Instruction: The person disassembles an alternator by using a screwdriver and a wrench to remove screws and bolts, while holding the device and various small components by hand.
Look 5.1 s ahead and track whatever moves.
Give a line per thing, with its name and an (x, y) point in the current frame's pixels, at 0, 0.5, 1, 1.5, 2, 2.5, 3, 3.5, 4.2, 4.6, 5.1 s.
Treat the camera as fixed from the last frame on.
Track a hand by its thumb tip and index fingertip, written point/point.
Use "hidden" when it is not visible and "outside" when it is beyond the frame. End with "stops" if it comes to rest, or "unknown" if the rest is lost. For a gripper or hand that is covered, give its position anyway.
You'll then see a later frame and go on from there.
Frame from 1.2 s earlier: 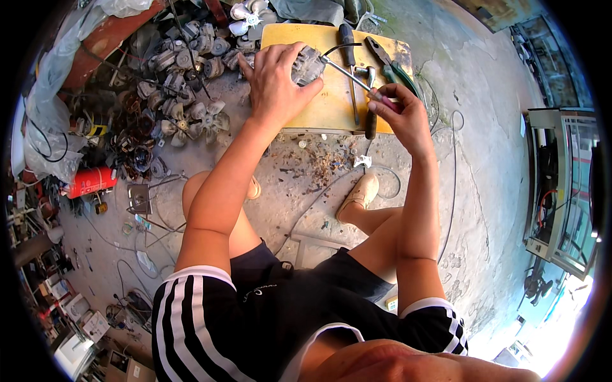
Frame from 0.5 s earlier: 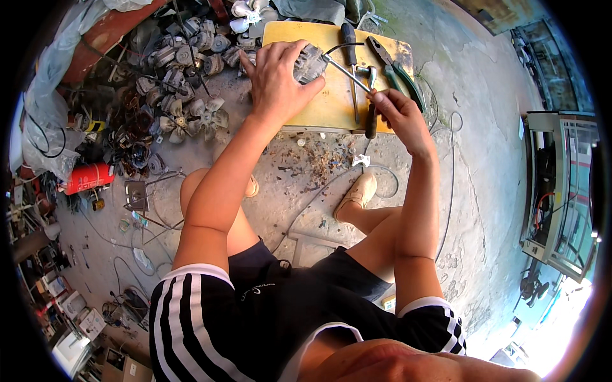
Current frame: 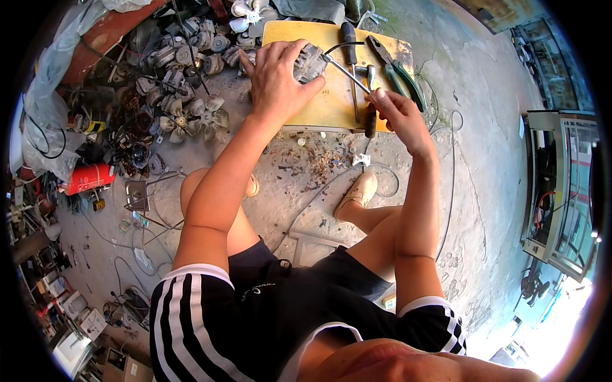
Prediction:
socket screwdriver with red handle: (363, 87) (373, 82) (362, 53) (364, 48) (353, 49) (350, 54) (339, 54) (334, 55) (328, 58) stops
left hand: (319, 77)/(306, 44) (322, 76)/(305, 45) (322, 76)/(305, 44) (323, 77)/(306, 45) (279, 39)/(284, 37) (305, 45)/(303, 46) (300, 45)/(300, 46) (303, 45)/(302, 46) (295, 43)/(297, 45) (293, 43)/(294, 40) (285, 38)/(288, 40)
right hand: (372, 97)/(371, 102) (383, 99)/(390, 92) (344, 58)/(343, 61) (345, 66)/(351, 63) (342, 68)/(339, 60) (334, 74)/(330, 59) (336, 70)/(333, 56) (335, 71)/(329, 57) (330, 70)/(330, 60) (321, 69)/(328, 62) (319, 72)/(328, 61)

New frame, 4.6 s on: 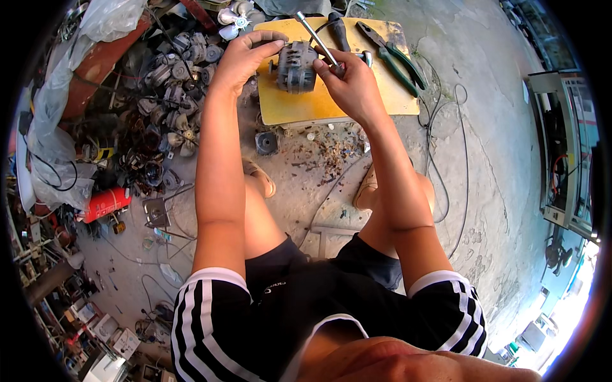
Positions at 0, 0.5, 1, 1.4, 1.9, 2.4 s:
socket screwdriver with red handle: (326, 52) (325, 52) (388, 61) (398, 67) (387, 69) (408, 61)
long thin bolt: (289, 44) (285, 44) (358, 102) (360, 112) (363, 109) hidden
left hand: (283, 42)/(285, 39) (275, 39)/(279, 40) (356, 103)/(352, 94) (361, 112)/(362, 106) (362, 108)/(365, 104) (371, 95)/(376, 84)
right hand: (316, 63)/(321, 54) (314, 66)/(321, 54) (378, 75)/(381, 75) (392, 79)/(393, 77) (378, 92)/(387, 93) (397, 72)/(402, 68)

